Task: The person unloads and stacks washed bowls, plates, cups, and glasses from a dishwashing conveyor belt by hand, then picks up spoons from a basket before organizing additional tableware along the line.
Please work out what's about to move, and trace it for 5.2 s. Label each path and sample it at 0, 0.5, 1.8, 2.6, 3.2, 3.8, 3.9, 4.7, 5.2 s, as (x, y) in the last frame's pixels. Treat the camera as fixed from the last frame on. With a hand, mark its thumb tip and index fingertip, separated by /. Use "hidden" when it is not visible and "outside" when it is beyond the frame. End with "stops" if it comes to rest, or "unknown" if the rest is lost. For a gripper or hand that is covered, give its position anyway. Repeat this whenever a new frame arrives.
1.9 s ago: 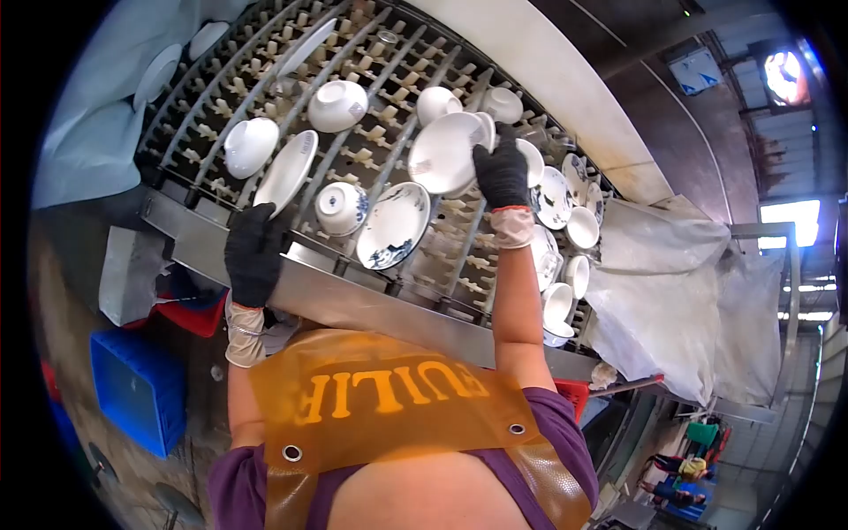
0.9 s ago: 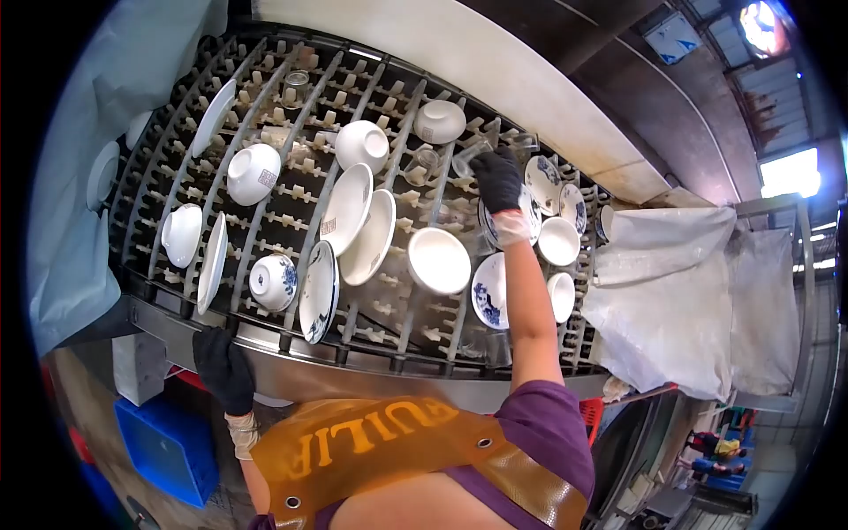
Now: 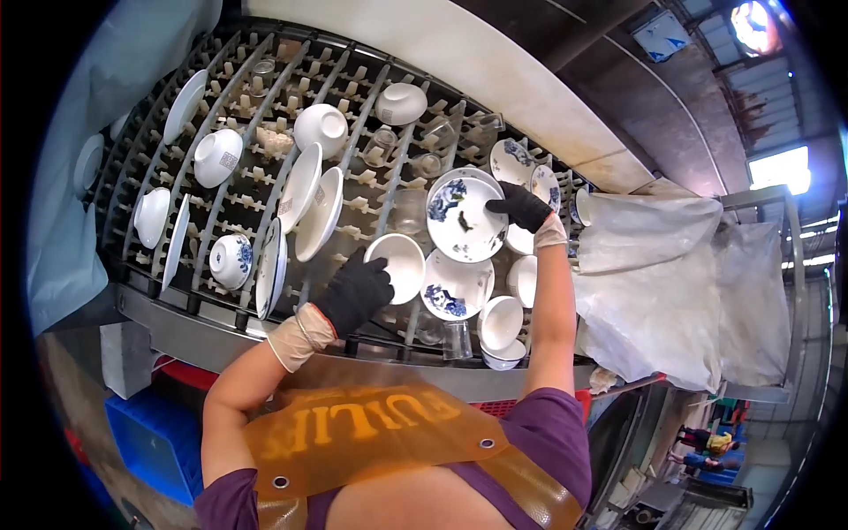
white bowl: (395, 268) (356, 279) stops
blue-patterned plate: (466, 217) (473, 181) stops
blue-patterned plate: (545, 187) (545, 187) (545, 187) (545, 187) (556, 210) (540, 197) stops
blue-patterned plate: (456, 284) (456, 284) (456, 284) (456, 284) (456, 284) (465, 275) (463, 274) (463, 275) (477, 278)
white bowl: (521, 237) (521, 237) (521, 237) (521, 237) (551, 168) (544, 162) stops
clear glass: (408, 212) (408, 212) (422, 177) (419, 168) (412, 180) (412, 180) (412, 180) (412, 180) hidden
left hand: (383, 299)/(391, 289) (397, 241)/(387, 211) (441, 199)/(426, 175) (440, 198)/(423, 170) (425, 222)/(424, 182) (433, 298)/(442, 285) (430, 297)/(440, 284) (438, 301)/(443, 293) (471, 307)/(462, 303)
right hand: (486, 206)/(481, 192) (501, 141)/(510, 140) (477, 137)/(480, 130) (531, 177)/(522, 169) (550, 185)/(554, 169) (529, 236)/(536, 225) (534, 244)/(538, 229) (537, 295)/(539, 283) (517, 283)/(524, 258)

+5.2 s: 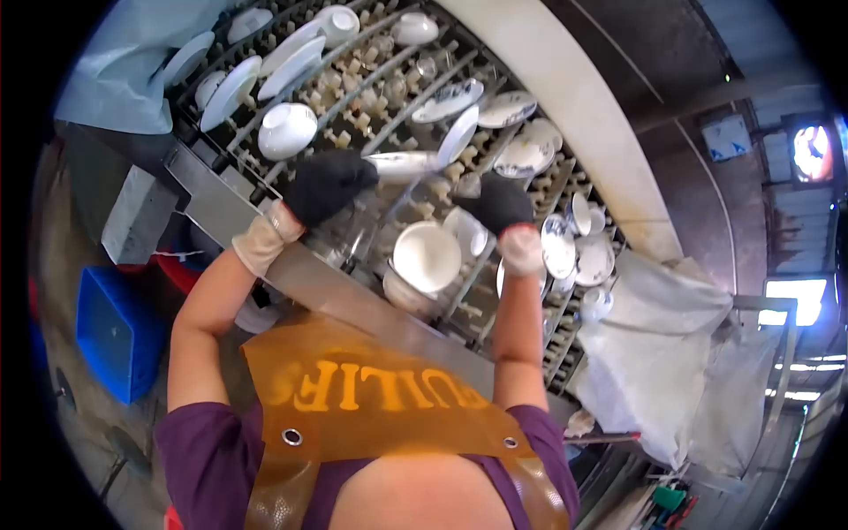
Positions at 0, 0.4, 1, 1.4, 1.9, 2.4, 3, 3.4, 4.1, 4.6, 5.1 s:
white bowl: (427, 256) (417, 260) (420, 211) stops
small white bowl: (413, 293) (413, 293) (415, 283) (451, 277) stops
clear glass: (407, 189) (407, 189) (355, 229) (342, 213) (337, 200) (293, 167) hidden hidden (353, 182) (353, 182) hidden
clear glass: (360, 240) (360, 240) (360, 240) (349, 251) (356, 245) (406, 255) stops
blue-patterned plate: (558, 245) (558, 245) (558, 245) (558, 245) (558, 245) (558, 245) (560, 251) (543, 238) (538, 252) stops
blue-patterned bowl: (579, 213) (579, 213) (579, 213) (579, 213) (579, 213) (579, 213) (579, 213) (579, 213) (577, 192) (555, 180) (555, 180)
left hand: (375, 180)/(368, 174) (404, 185)/(393, 162) (352, 216)/(353, 191) (337, 234)/(356, 199) (346, 216)/(350, 188) (297, 174)/(295, 144) (321, 154)/(306, 129) (341, 179)/(327, 147) (354, 267)/(351, 253) (371, 279)/(371, 268) (388, 287)/(386, 276)
right hand: (451, 203)/(474, 186) (435, 238)/(438, 220) (423, 307)/(425, 290) (392, 274)/(371, 252) (375, 266)/(364, 233) (507, 250)/(520, 228) (543, 261)/(549, 245) (558, 244)/(574, 234) (582, 197)/(582, 195) (577, 222)/(586, 208) (513, 335)/(517, 316)

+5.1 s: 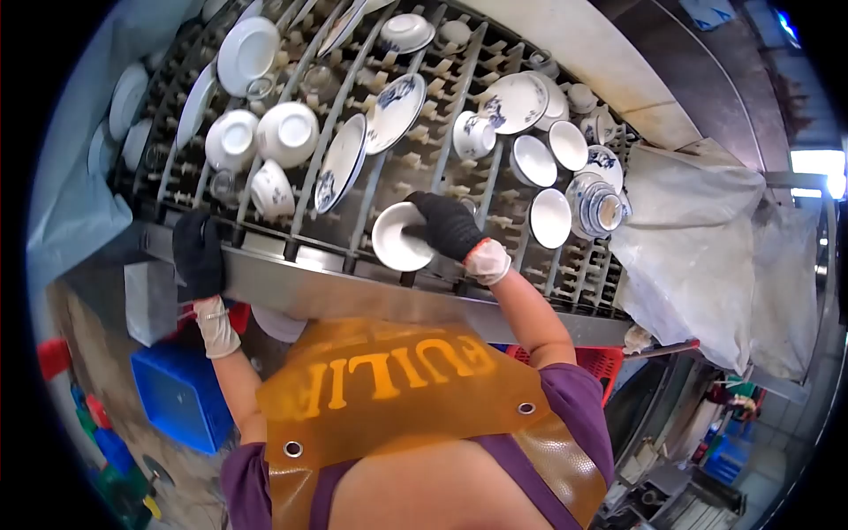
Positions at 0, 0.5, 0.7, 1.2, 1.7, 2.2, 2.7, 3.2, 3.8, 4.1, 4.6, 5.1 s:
blue-patterned bowl: (403, 236) (414, 173) stops
dark-rimmed white bowl: (533, 160) (530, 155) (537, 160) (518, 180) stops
dark-rimmed white bowl: (550, 217) (550, 217) (550, 217) (538, 237) (499, 233) stops
clear plastic wrap: (596, 207) (596, 207) (596, 207) (596, 207) (573, 207) (561, 222) (563, 206) (564, 194) (564, 192) (561, 209) (557, 194) (549, 217)
blue-patterned plate: hidden hidden hidden (599, 217) (571, 209) (570, 228) (579, 210) (578, 200) (578, 200) (575, 216) (568, 204) (558, 235)
left hand: (208, 225)/(204, 215) (222, 227)/(219, 215) (230, 228)/(226, 218) (245, 229)/(238, 219) (356, 231)/(359, 214) (567, 267)/(585, 217) (578, 241)/(588, 202) (577, 230)/(590, 197) (586, 224)/(593, 197) (581, 236)/(579, 211) (554, 211)/(555, 189) (547, 211)/(551, 201)
right hand: (409, 234)/(410, 207) (522, 175)/(531, 154) (547, 172)/(552, 155) (543, 245)/(559, 220) (599, 209)/(604, 199) (571, 259)/(593, 233) (575, 233)/(593, 209) (590, 208)/(593, 197) (586, 200)/(583, 194) (574, 237)/(577, 226) (567, 218)/(585, 201) (585, 224)/(581, 218)

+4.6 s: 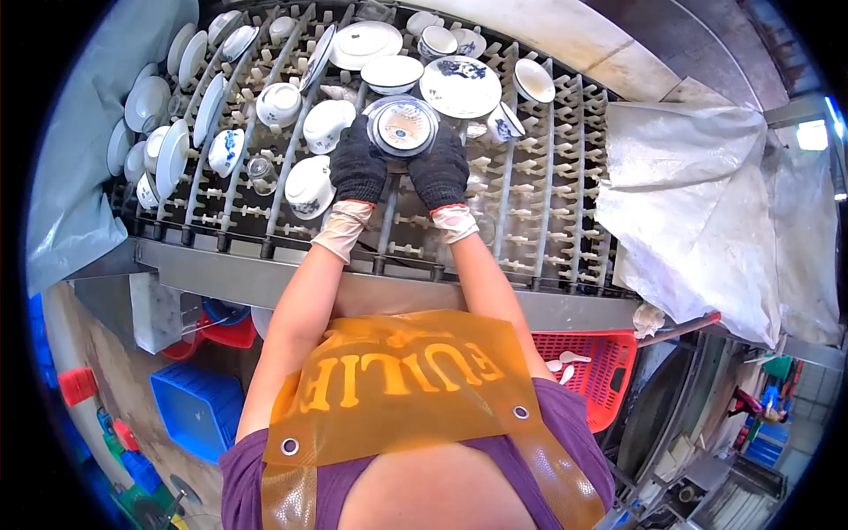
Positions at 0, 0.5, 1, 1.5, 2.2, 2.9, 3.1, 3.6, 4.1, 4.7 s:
clear plastic wrap: (401, 129) (395, 158) (332, 151) (182, 304) (248, 329) hidden hidden hidden hidden hidden
blue-patterned plate: (400, 131) (394, 173) (383, 192) (383, 192) (383, 192) (383, 192) (384, 196) (387, 240) (339, 392) (329, 370)
broken white bowl: hidden (396, 163) (409, 183) (409, 183) (409, 183) (415, 176) (408, 179) (393, 199) (309, 371) hidden
small white cup: hidden hidden (410, 159) (468, 157) (496, 174) stops
small blue-patterned bowl: hidden hidden (411, 170) (411, 170) (515, 196) (522, 212) stops
white ceramic spoon: hidden hidden hidden (379, 159) (379, 159) (385, 155) (364, 153) (355, 196) (290, 407) (288, 392)
left hand: (379, 144)/(364, 118) (354, 145)/(363, 133) (305, 180)/(307, 164) (197, 339)/(186, 336) (204, 318)/(193, 318) (389, 147)/(387, 132) (372, 143)/(374, 132) (355, 186)/(347, 164) (273, 414)/(267, 397) (272, 399)/(269, 379)
right hand: (414, 151)/(438, 124) (445, 153)/(436, 145) (440, 157)/(432, 131) (487, 156)/(483, 133) (533, 190)/(529, 187) (448, 180)/(455, 166) (422, 183)/(433, 161) (408, 250)/(408, 190) (342, 397)/(302, 362) (361, 368)/(333, 334)

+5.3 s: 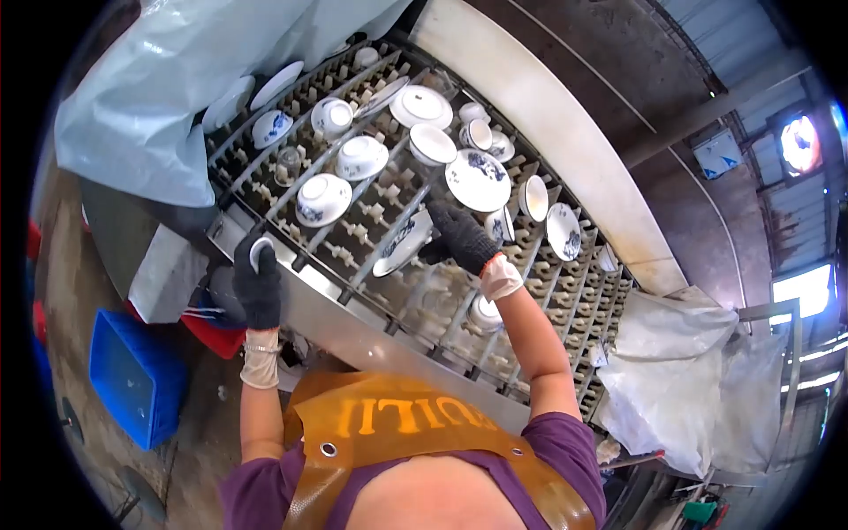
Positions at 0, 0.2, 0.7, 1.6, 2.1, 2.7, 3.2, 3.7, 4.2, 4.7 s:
white ceramic spoon: (261, 253) (277, 263) (287, 295) (308, 328) (322, 339) (338, 338) (355, 336) (371, 341) (387, 347) (399, 353)
blue-patterned bowl: (432, 143) (427, 143) (419, 169) stops
blue-patterned plate: (477, 180) (477, 180) (477, 180) (477, 180) (477, 180) (475, 179) (460, 172) stops
left hand: (267, 247)/(258, 238) (283, 260)/(276, 250) (291, 285)/(290, 283) (314, 317)/(307, 312) (330, 324)/(326, 331) (351, 327)/(344, 325) (369, 331)/(356, 325) (387, 341)/(366, 328) (403, 347)/(381, 334) (414, 356)/(396, 344)
right hand: (430, 213)/(424, 214) (424, 162)/(433, 151) (423, 112)/(440, 96) (431, 86)/(446, 64) (460, 124)/(466, 111) (479, 166)/(485, 150) (515, 160)/(510, 150) (531, 200)/(538, 186) (575, 191)/(579, 194) (573, 249)/(587, 236)

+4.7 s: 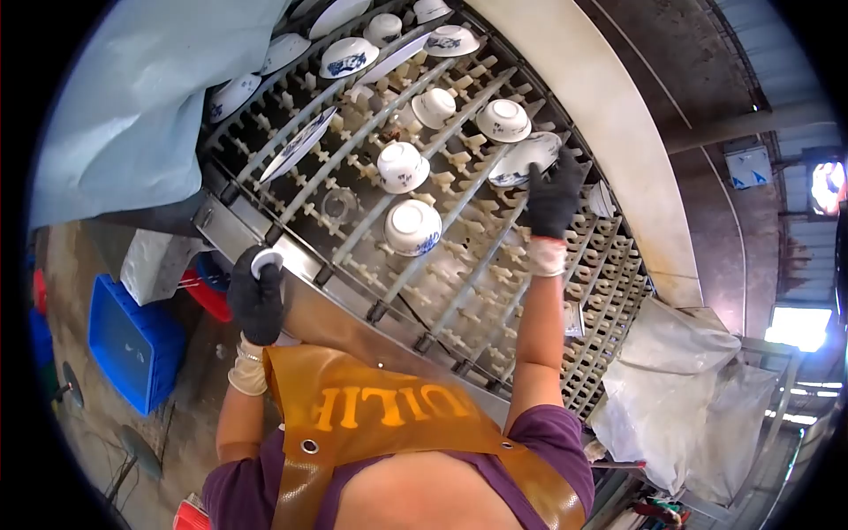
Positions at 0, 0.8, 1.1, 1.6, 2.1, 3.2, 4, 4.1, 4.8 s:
white ceramic spoon: (266, 262) (306, 245) (308, 252) (302, 265) (296, 277) (397, 326) (542, 503) stops
blue-patterned plate: (525, 159) (517, 179) (517, 179) (517, 179) (517, 179) (517, 179) hidden hidden hidden
clear glass: (339, 205) (330, 211) (357, 205) (453, 169) (453, 169) hidden hidden hidden hidden
small white cup: (600, 200) (600, 200) (600, 200) (604, 199) (593, 210) (622, 286) hidden hidden hidden
red plastic basket: hidden hidden hidden hidden (580, 483) (580, 483) (553, 497) stops
left hand: (271, 267)/(260, 249) (299, 286)/(287, 269) (309, 293)/(298, 276) (331, 307)/(318, 287) (335, 311)/(318, 294) (452, 370)/(452, 354) (562, 436)/(567, 430) (566, 432)/(568, 426) (575, 422)/(577, 412)
right hand: (538, 166)/(560, 150) (323, 235)/(329, 192) (364, 212)/(371, 195) (599, 206)/(620, 197) (602, 223)/(610, 211) (482, 411)/(489, 391) (536, 470)/(534, 469) (538, 467)/(536, 466) (534, 495)/(530, 496)

